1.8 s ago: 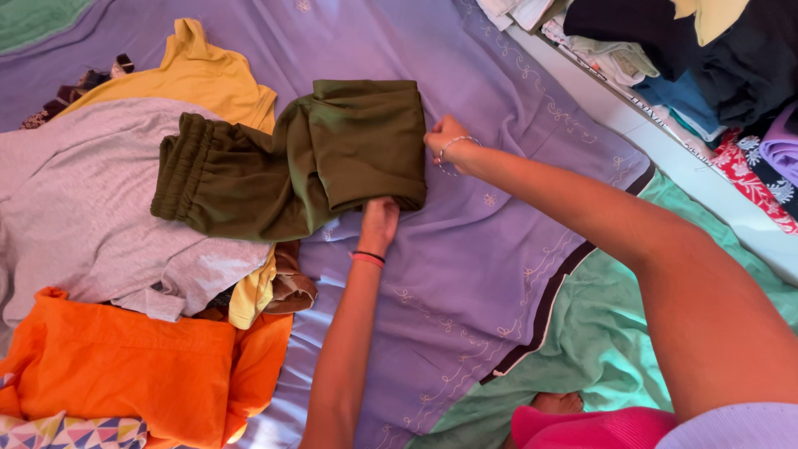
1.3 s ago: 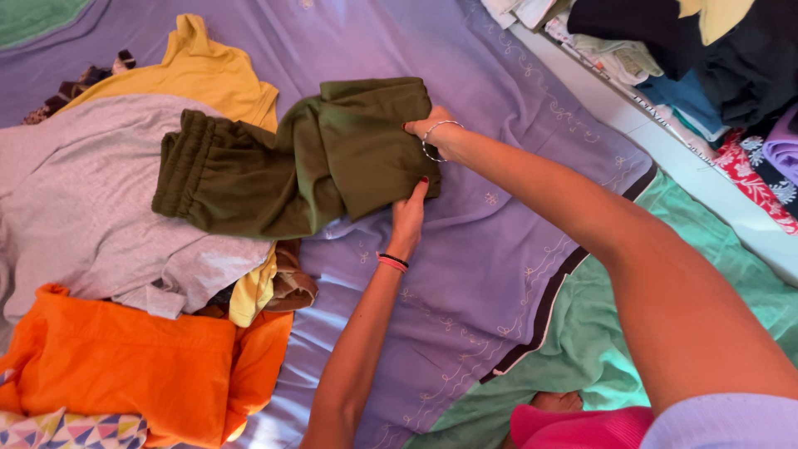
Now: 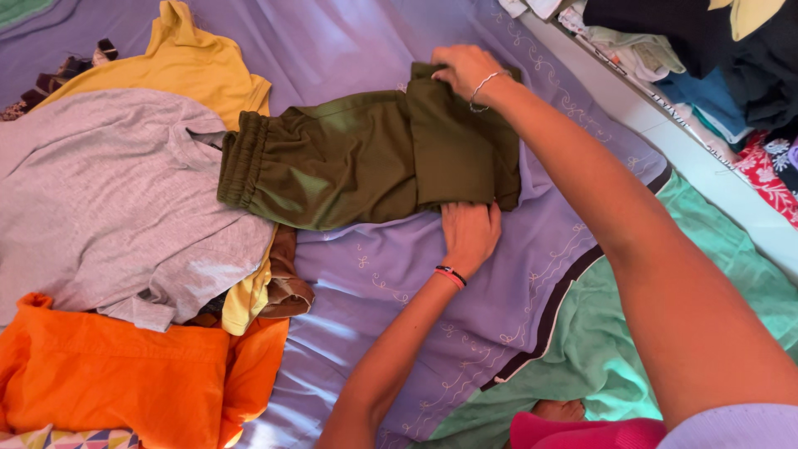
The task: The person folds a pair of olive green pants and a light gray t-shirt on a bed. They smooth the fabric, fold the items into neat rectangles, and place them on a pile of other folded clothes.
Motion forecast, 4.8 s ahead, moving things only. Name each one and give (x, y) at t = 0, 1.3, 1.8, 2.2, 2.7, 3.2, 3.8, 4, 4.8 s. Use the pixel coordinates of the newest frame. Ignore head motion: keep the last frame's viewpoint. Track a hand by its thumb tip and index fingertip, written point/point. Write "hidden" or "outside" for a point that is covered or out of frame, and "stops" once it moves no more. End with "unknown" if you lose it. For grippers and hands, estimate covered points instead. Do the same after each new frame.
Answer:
left hand: (496, 205)/(482, 200) (446, 145)/(433, 109) (439, 136)/(431, 98) (440, 140)/(429, 100) (443, 154)/(423, 115) (435, 161)/(415, 124) (384, 162)/(366, 134) (355, 149)/(345, 125) (243, 157)/(206, 161)
right hand: (436, 74)/(440, 63) (447, 151)/(444, 107) (445, 129)/(442, 88) (442, 136)/(436, 92) (448, 162)/(467, 121) (436, 160)/(433, 123) (408, 177)/(402, 138) (391, 166)/(386, 134) (332, 181)/(327, 148)

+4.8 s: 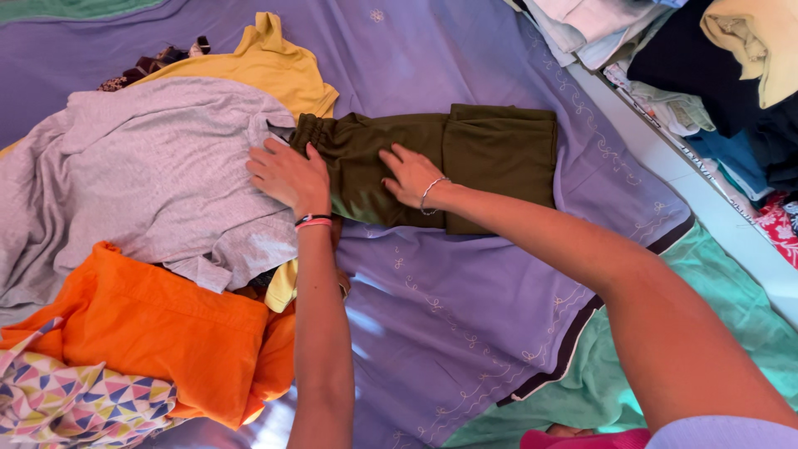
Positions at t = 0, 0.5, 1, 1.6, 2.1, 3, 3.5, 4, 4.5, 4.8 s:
olive green pants: (430, 165) (429, 159) (469, 166) (496, 149) (503, 163) (510, 157) (510, 157) (510, 157) (507, 161) (494, 157)
left hand: (310, 150)/(278, 150) (334, 122)/(331, 119) (450, 151)/(429, 127) (441, 141)/(433, 111) (488, 188)/(467, 143) (513, 164)/(507, 120) (503, 173)/(487, 131) (492, 174)/(482, 139) (460, 160)/(454, 158) (450, 175)/(436, 154)
right hand: (385, 183)/(384, 152) (393, 133)/(374, 138) (434, 127)/(424, 143) (520, 125)/(510, 114) (546, 156)/(543, 146) (508, 178)/(515, 136) (502, 157)/(520, 116) (501, 182)/(507, 151) (501, 197)/(500, 162) (495, 193)/(491, 152)

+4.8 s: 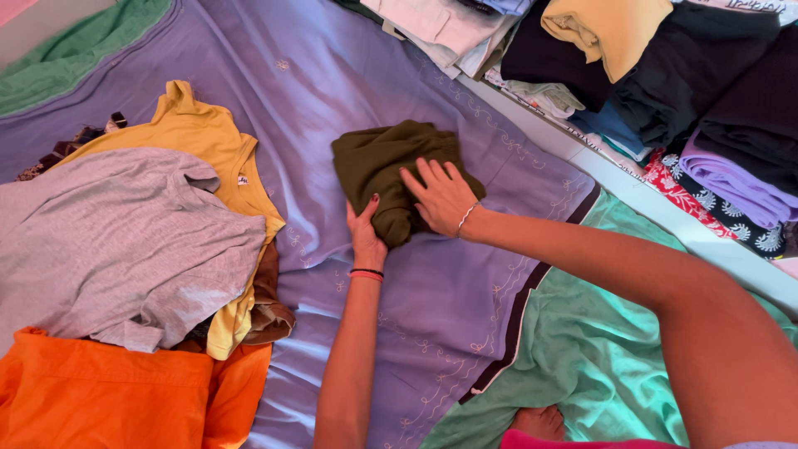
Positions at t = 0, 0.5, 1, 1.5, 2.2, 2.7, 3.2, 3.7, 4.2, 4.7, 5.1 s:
olive green pants: (401, 175) (395, 177) (394, 170) (386, 160) (462, 113) (387, 130) (289, 95) (276, 94) stops
left hand: (376, 198)/(360, 180) (367, 202)/(379, 193) (355, 184)/(359, 177) (319, 170)/(331, 164) (389, 114)/(391, 100) (314, 122)/(323, 111) (255, 139)/(254, 137) (286, 168)/(267, 125) (261, 177)/(253, 155) (181, 174)/(179, 159) (206, 226)/(173, 206)
right hand: (419, 207)/(405, 170) (399, 191)/(409, 223) (410, 183)/(421, 163) (432, 132)/(426, 130) (515, 104)/(512, 105) (434, 84)/(433, 88) (340, 132)/(351, 87) (344, 151)/(330, 111) (348, 159)/(334, 117) (288, 188)/(278, 180) (249, 245)/(236, 211)

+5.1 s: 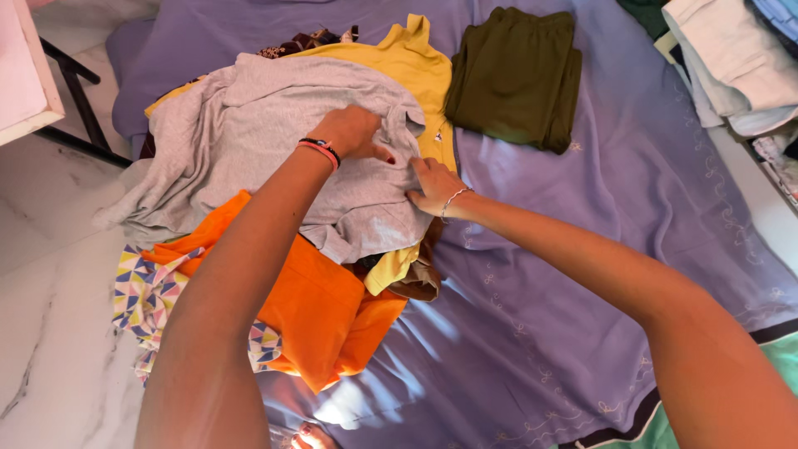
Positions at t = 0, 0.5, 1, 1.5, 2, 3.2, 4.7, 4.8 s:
light gray t-shirt: (277, 150) (279, 145) (295, 141) (420, 138) (436, 156) (484, 158) (568, 253) (563, 255)
left hand: (389, 164)/(367, 134) (404, 185)/(383, 147) (439, 193)/(427, 103) (452, 185)/(512, 158) (429, 200)/(431, 192) (515, 191)/(522, 132) (509, 200)/(513, 194) (504, 193)/(500, 190)
right hand: (410, 197)/(412, 161) (417, 187)/(429, 170) (466, 129)/(466, 120) (663, 109)/(667, 87) (619, 239)/(618, 213) (615, 144)/(605, 136) (616, 251)/(608, 230) (615, 249)/(609, 226)

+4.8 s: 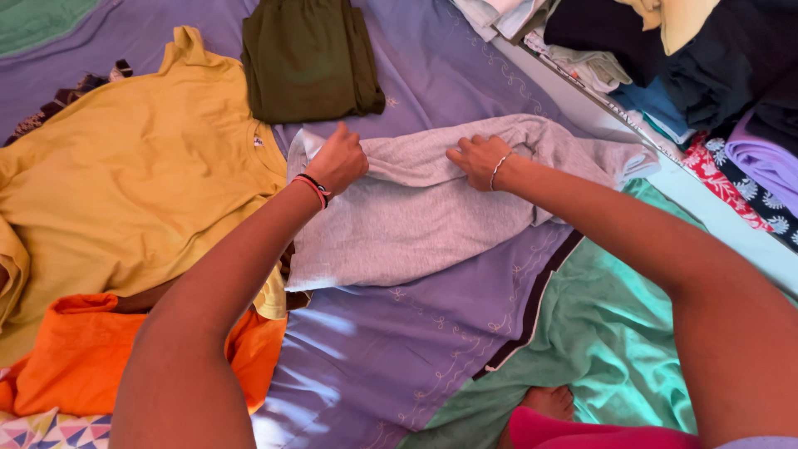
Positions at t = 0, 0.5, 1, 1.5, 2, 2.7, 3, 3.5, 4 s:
light gray t-shirt: (430, 200) (401, 174) (407, 125) (436, 174) (388, 204) (378, 149) (384, 156) (385, 149) (391, 147)
left hand: (351, 165)/(347, 163) (249, 46)/(261, 34) (245, 62)/(243, 10) (253, 163)/(223, 161) (239, 93)/(238, 87) (324, 267)/(335, 216) (313, 276)/(331, 257) (291, 169)/(301, 157) (243, 194)/(231, 189)
right hand: (471, 174)/(458, 156) (508, 131)/(507, 119) (595, 27)/(590, 24) (612, 99)/(621, 94) (529, 57)/(519, 42) (472, 221)/(470, 187) (504, 200)/(495, 180) (498, 146)/(487, 153) (465, 233)/(460, 227)

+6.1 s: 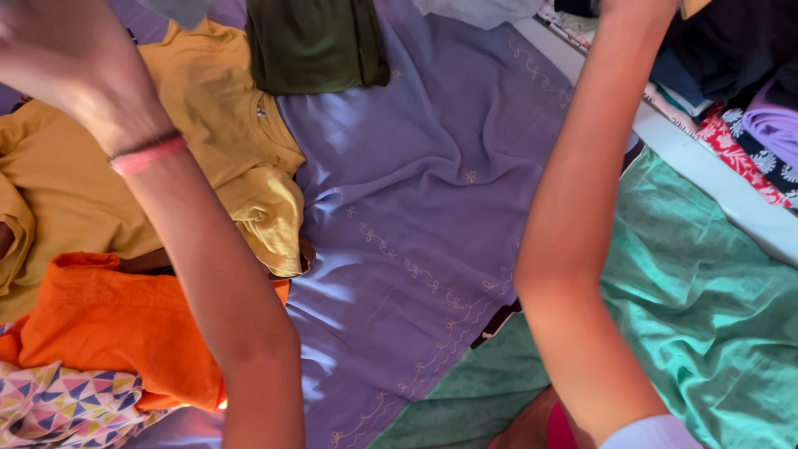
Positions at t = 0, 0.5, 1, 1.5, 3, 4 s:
light gray t-shirt: (474, 10) (365, 99) (363, 112) (364, 115) (361, 138) (373, 137)
left hand: (21, 40)/(23, 5) (232, 174)/(228, 169) (284, 182)/(290, 155) (446, 190)/(464, 155) (495, 55)/(464, 34) (490, 54)/(484, 5)
right hand: (594, 1)/outside (547, 119)/(548, 116) (536, 152)/(561, 154) (545, 146)/(539, 149) (471, 99)/(488, 74) (483, 108)/(509, 75)

